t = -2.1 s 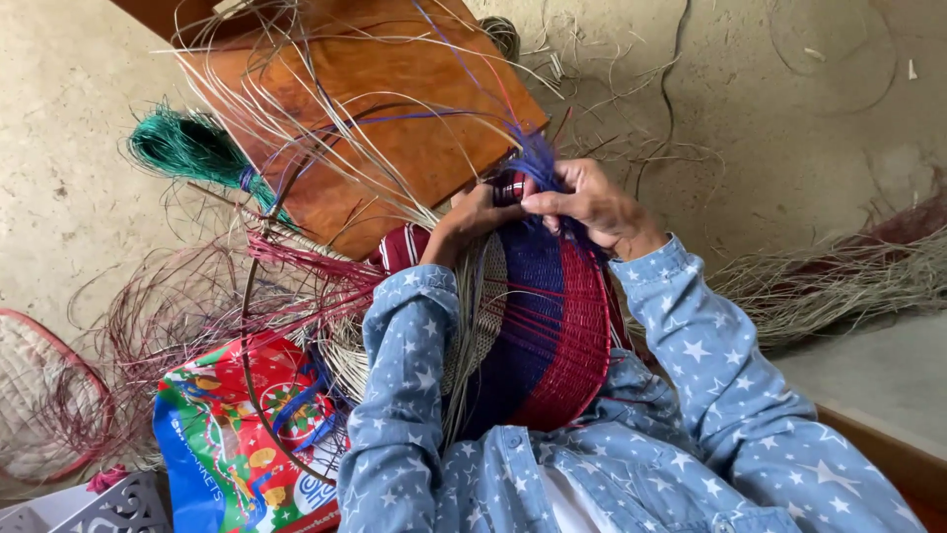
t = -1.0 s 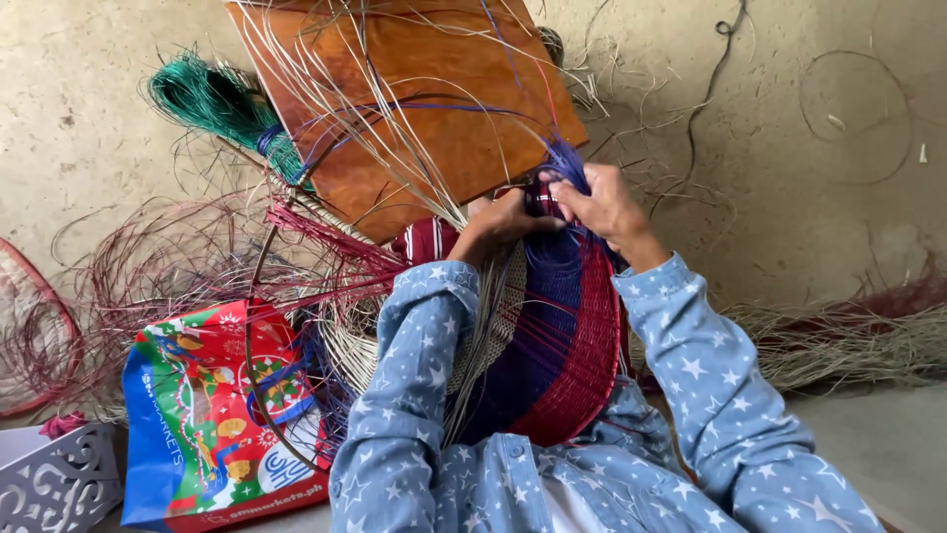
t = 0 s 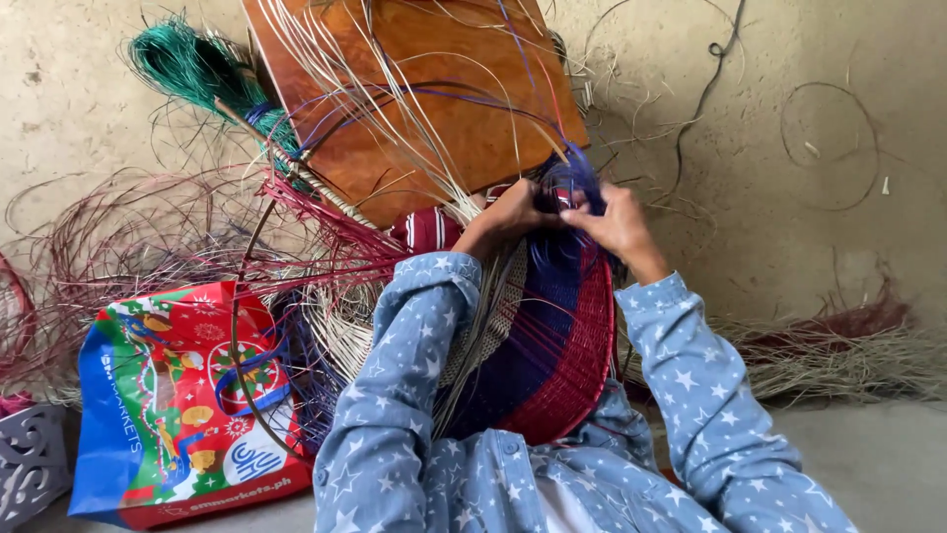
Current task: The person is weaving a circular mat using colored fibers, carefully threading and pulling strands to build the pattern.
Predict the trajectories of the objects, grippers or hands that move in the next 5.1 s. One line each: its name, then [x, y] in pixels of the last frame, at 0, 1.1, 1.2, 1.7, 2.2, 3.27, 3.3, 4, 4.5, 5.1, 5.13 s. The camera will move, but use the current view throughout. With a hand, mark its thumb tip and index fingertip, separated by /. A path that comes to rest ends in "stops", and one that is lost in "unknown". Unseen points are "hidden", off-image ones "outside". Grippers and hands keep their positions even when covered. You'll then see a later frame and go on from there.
bunch of blue fiber strands: [582, 181] [583, 198] [583, 195] [580, 185] [581, 186] [594, 183] [595, 183] [595, 192] [607, 167] [593, 180] [593, 180]
left hand: [577, 228]/[561, 222] [578, 232]/[564, 227] [579, 233]/[564, 226] [579, 223]/[560, 219] [578, 217]/[564, 210] [586, 224]/[571, 219] [585, 226]/[572, 220] [588, 218]/[575, 215] [587, 217]/[562, 200] [592, 219]/[573, 210] [592, 218]/[574, 209]
right hand: [565, 220]/[575, 202] [570, 235]/[594, 239] [578, 232]/[598, 239] [579, 213]/[595, 223] [566, 224]/[581, 211] [575, 223]/[586, 219] [577, 221]/[588, 216] [572, 234]/[587, 231] [596, 191]/[605, 191] [590, 194]/[598, 191] [590, 196]/[599, 190]

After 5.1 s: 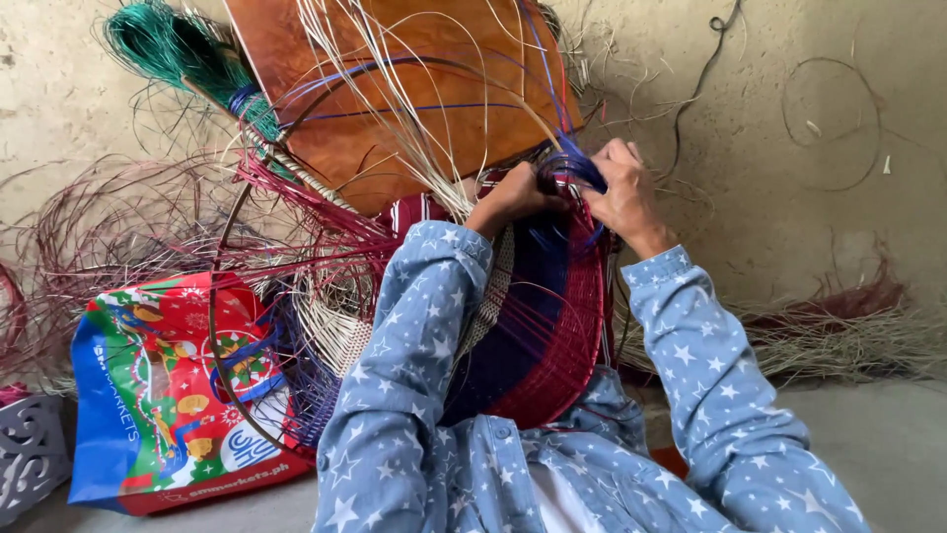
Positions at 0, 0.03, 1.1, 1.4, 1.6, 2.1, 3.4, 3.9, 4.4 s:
bunch of blue fiber strands: [579, 169] [579, 169] [579, 181] [584, 169] [573, 170] [577, 168] [588, 156] [583, 171] [590, 148]
right hand: [576, 183]/[584, 179] [575, 185]/[585, 179] [570, 203]/[584, 213] [576, 196]/[585, 208] [561, 200]/[562, 186] [572, 202]/[567, 189] [578, 192]/[582, 186] [590, 219]/[599, 231] [569, 172]/[582, 181]

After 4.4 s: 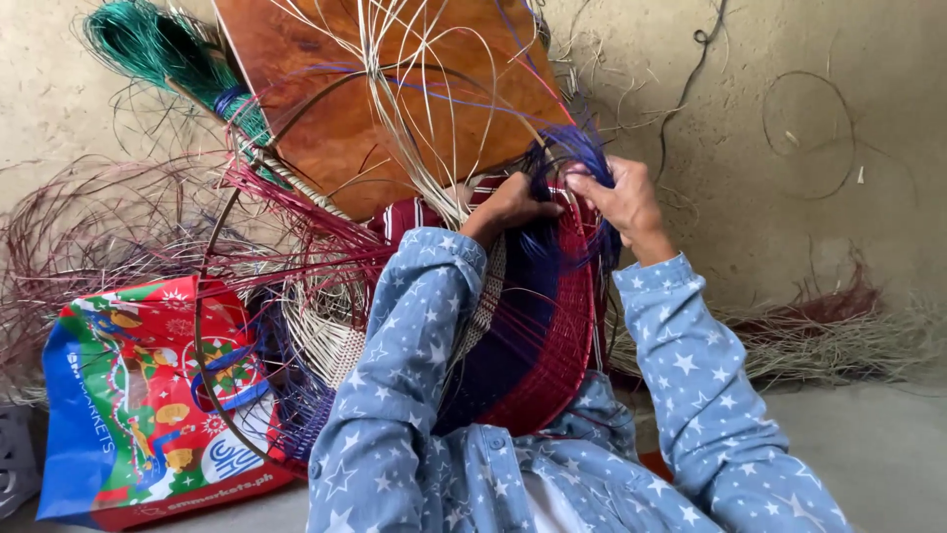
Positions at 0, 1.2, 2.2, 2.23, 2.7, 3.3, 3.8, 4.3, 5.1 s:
bunch of blue fiber strands: [586, 157] [586, 183] [574, 186] [574, 186] [571, 190] [578, 166] [574, 201] [582, 179] [580, 170]
right hand: [565, 180]/[577, 189] [579, 215]/[587, 230] [555, 217]/[570, 213] [556, 222]/[571, 220] [567, 240]/[590, 248] [572, 190]/[586, 205] [562, 236]/[572, 248] [572, 199]/[572, 218] [569, 189]/[578, 199]

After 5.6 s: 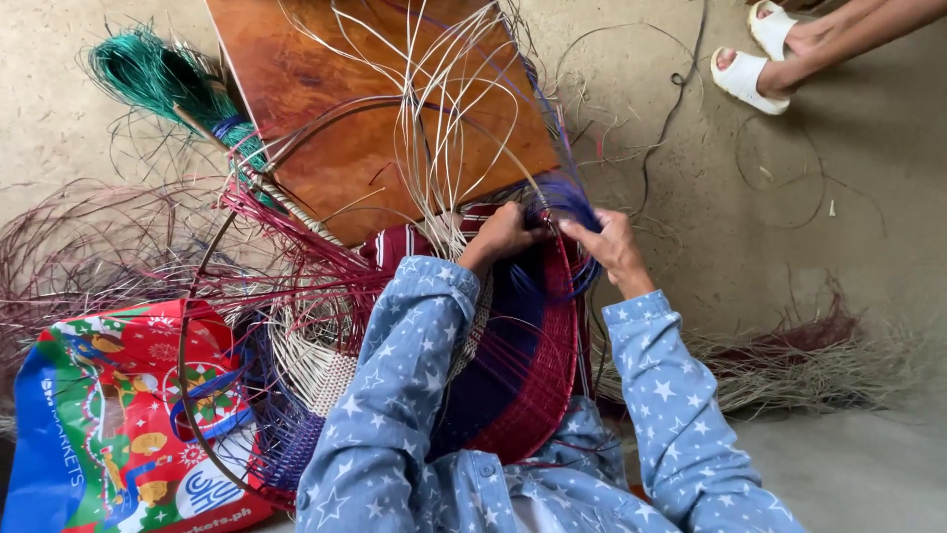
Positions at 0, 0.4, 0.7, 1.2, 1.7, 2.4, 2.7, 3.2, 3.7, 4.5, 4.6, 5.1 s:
round red, blue and cream woven mat: [479, 341] [482, 341] [483, 338] [479, 334] [478, 334] [471, 335] [470, 335] [466, 337] [455, 333] [461, 336] [470, 340] [455, 320]
bunch of blue fiber strands: [571, 201] [575, 211] [606, 220] [580, 207] [601, 222] [649, 218] [617, 215] [623, 201] [571, 218] [593, 215] [680, 184] [566, 199]
left hand: [552, 235]/[534, 229] [554, 243]/[528, 228] [556, 241]/[538, 225] [542, 233]/[527, 213] [548, 233]/[532, 211] [545, 236]/[525, 209] [539, 231]/[519, 211] [579, 202]/[560, 170] [530, 128]/[527, 137] [532, 98]/[525, 77] [610, 108]/[609, 73] [473, 55]/[465, 31]
right hand: [561, 223]/[569, 228] [584, 244]/[569, 216] [684, 245]/[616, 163] [558, 245]/[552, 226] [724, 268]/[601, 222] [873, 311]/[645, 211] [708, 277]/[616, 234] [639, 276]/[636, 260] [628, 328]/[617, 316] [616, 339]/[610, 319] [641, 321]/[638, 292] [625, 340]/[618, 316]

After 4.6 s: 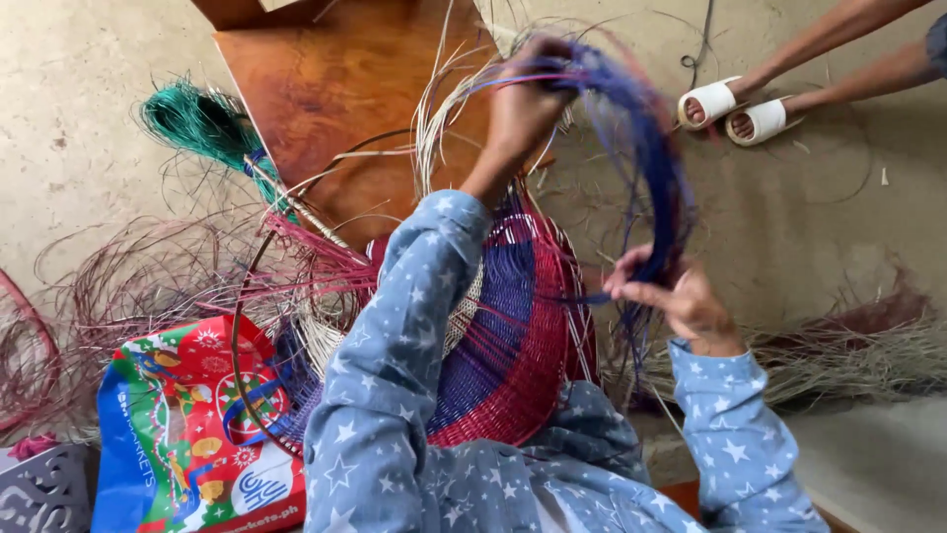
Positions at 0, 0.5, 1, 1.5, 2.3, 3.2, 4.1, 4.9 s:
round red, blue and cream woven mat: [465, 329] [459, 314] [455, 311] [444, 318] [407, 351] [409, 335] [421, 325] [427, 322]
bunch of blue fiber strands: [654, 155] [556, 187] [599, 152] [681, 107] [589, 168] [533, 160] [568, 191] [630, 154]
left hand: [579, 92]/[570, 58] [453, 63]/[444, 42] unknown
right hand: [631, 298]/[627, 269] [630, 322]/[623, 298] [679, 315]/[665, 293] [667, 266]/[660, 229] [664, 101]/[594, 81] [541, 243]/[546, 197] [579, 189]/[543, 186] [599, 177]/[558, 181]

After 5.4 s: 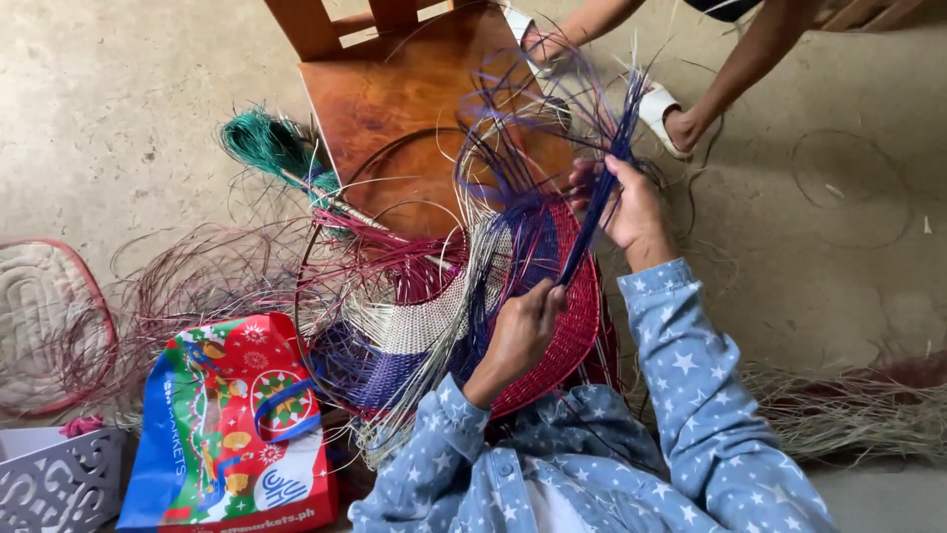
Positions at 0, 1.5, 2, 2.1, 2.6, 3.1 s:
bunch of blue fiber strands: [601, 195] [610, 214] [624, 234] [601, 228] [578, 205] [599, 221]
left hand: [559, 292]/[565, 310] [559, 274]/[569, 302] [534, 303]/[551, 331] [500, 315]/[521, 340] [521, 272]/[541, 296] [498, 354]/[506, 380]
right hand: [617, 154]/[587, 160] [583, 186]/[593, 177] [665, 127]/[624, 131] [656, 120]/[624, 132] [615, 200]/[610, 185] [666, 125]/[650, 120]

